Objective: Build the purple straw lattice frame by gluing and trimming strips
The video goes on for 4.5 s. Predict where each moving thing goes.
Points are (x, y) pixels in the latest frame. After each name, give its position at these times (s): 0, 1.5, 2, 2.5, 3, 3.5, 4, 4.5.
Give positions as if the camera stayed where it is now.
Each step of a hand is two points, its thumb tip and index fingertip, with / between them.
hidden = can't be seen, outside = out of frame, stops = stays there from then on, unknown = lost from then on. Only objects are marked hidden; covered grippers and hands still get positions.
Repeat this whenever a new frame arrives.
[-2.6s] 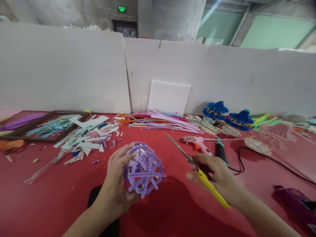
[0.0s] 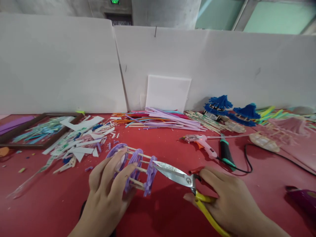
purple lattice frame with wooden sticks: (133, 169) (135, 167) (138, 169) (139, 169) (138, 170) (137, 169) (139, 175) (139, 174)
scissors with yellow and red handles: (194, 184) (196, 179) (196, 176) (196, 177) (196, 179) (200, 176) (195, 179) (197, 177)
left hand: (128, 175)/(133, 166) (133, 179)/(137, 160) (135, 180)/(140, 163) (135, 180)/(141, 162) (136, 181)/(140, 165) (133, 180)/(137, 163) (136, 185)/(140, 165) (138, 184)/(143, 168)
right hand: (185, 194)/(201, 187) (189, 187)/(204, 182) (192, 181)/(205, 179) (192, 181)/(206, 181) (190, 185)/(208, 186) (191, 180)/(207, 182) (191, 182)/(208, 181) (201, 173)/(213, 181)

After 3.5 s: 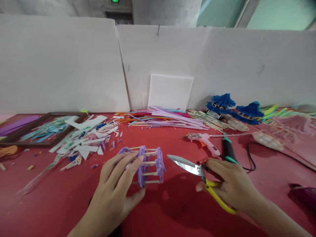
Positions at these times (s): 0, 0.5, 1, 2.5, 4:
purple lattice frame with wooden sticks: (141, 166) (143, 171) (143, 170) (145, 177) (144, 169)
left hand: (138, 177)/(142, 159) (141, 181)/(145, 162) (142, 180)/(147, 164) (141, 188)/(143, 163) (144, 181)/(130, 151)
right hand: (195, 176)/(210, 179) (194, 179)/(211, 178) (204, 170)/(216, 178) (204, 174)/(213, 178) (195, 177)/(208, 175)

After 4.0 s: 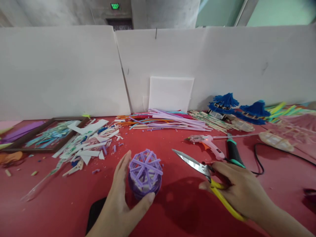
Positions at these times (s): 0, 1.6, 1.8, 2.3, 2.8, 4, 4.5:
purple lattice frame with wooden sticks: (145, 174) (146, 191) (146, 193) (147, 192) (157, 201) stops
scissors with yellow and red handles: (208, 174) (205, 208) (205, 211) (202, 207) (210, 167) (213, 164) (212, 165)
left hand: (145, 186)/(131, 156) (159, 205)/(138, 165) (160, 213)/(133, 164) (158, 215)/(132, 166) (139, 157)/(145, 155) (179, 142)/(181, 135) (155, 145)/(156, 137)
right hand: (199, 183)/(213, 180) (199, 229)/(215, 227) (195, 232)/(209, 229) (189, 232)/(211, 224) (198, 166)/(208, 184) (206, 161)/(203, 180) (205, 162)/(202, 180)

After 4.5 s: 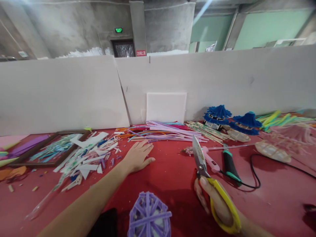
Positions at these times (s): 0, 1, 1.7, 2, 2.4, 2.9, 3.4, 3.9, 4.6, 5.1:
right hand: (198, 176)/(198, 195) (195, 176)/(197, 196) (194, 175)/(199, 197) (193, 175)/(199, 196) stops

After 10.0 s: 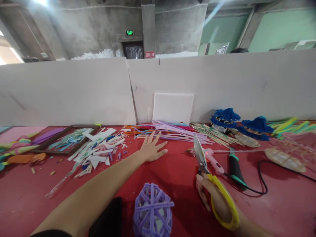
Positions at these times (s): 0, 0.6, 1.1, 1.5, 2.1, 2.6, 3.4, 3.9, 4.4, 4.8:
purple lattice frame with wooden sticks: (153, 212) (153, 212) (153, 212) (153, 212) (153, 212) (153, 212) (151, 214) (153, 221) (154, 228) (152, 232)
scissors with yellow and red handles: (206, 174) (207, 174) (207, 175) (207, 175) (205, 175) (206, 175) (194, 187) (182, 202) (179, 195) (179, 195)
left hand: (163, 151)/(164, 144) (161, 146)/(161, 139) (147, 149)/(146, 141) (155, 158)/(156, 149) (133, 147)/(133, 139) (135, 151)/(137, 142) (137, 215)/(151, 181) (135, 215)/(151, 181) (136, 226)/(157, 185) outside/(163, 198)
right hand: (195, 174)/(199, 192) (195, 173)/(199, 193) (195, 174)/(198, 192) (196, 174)/(200, 192) (194, 174)/(198, 191) (195, 175)/(199, 192) (192, 193)/(200, 196) (173, 188)/(166, 185) (166, 199)/(157, 201) (165, 213)/(156, 217)

